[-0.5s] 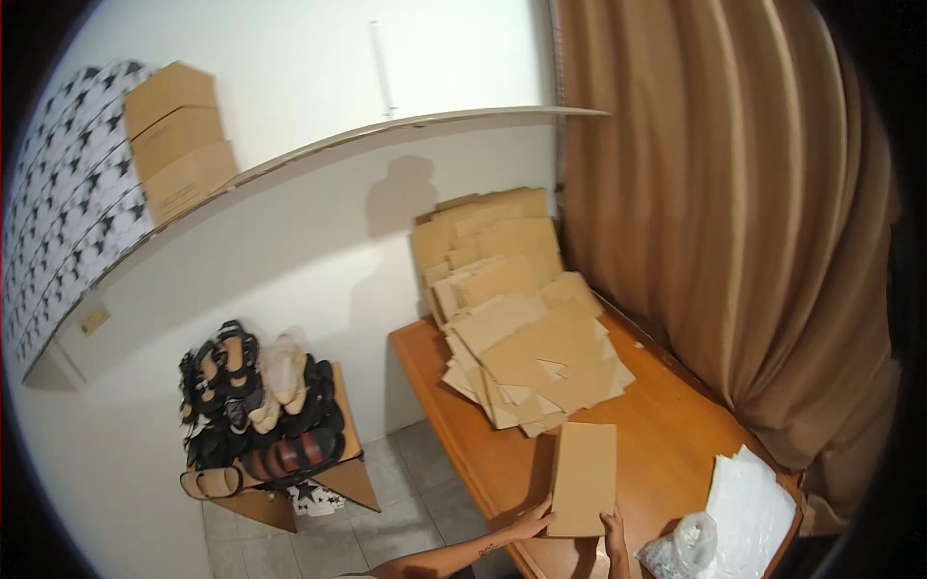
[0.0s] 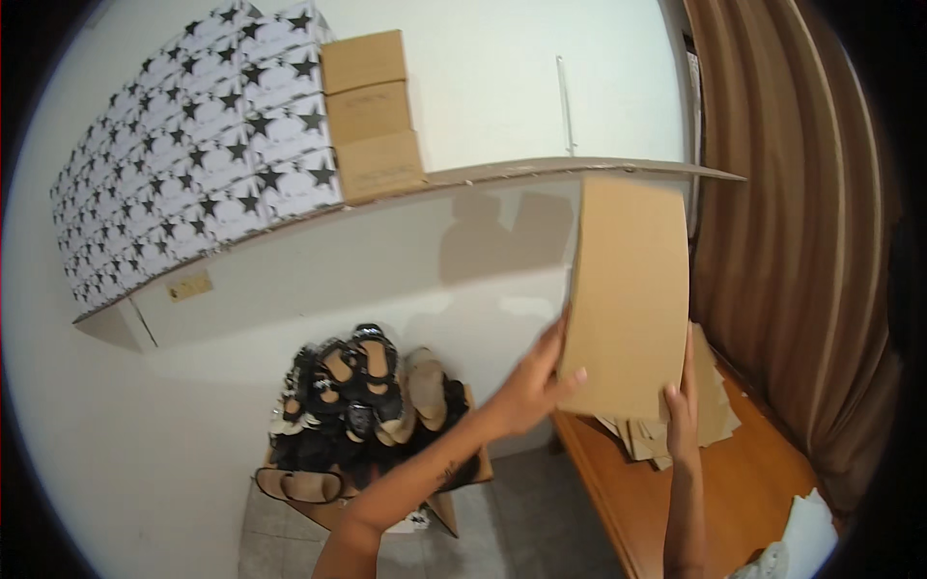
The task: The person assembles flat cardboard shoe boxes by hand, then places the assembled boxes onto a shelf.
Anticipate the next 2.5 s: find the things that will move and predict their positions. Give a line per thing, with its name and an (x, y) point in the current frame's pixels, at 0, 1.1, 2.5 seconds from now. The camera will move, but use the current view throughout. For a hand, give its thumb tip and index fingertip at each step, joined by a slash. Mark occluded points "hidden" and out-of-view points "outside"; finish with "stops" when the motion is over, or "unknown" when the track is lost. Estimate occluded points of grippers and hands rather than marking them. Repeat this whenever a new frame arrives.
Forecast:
plain brown cardboard shoe box: (627, 300) outside hidden
left hand: (586, 373)/(569, 312) outside (410, 242)/(395, 200)
right hand: (668, 382)/(683, 328) outside (566, 269)/(573, 208)

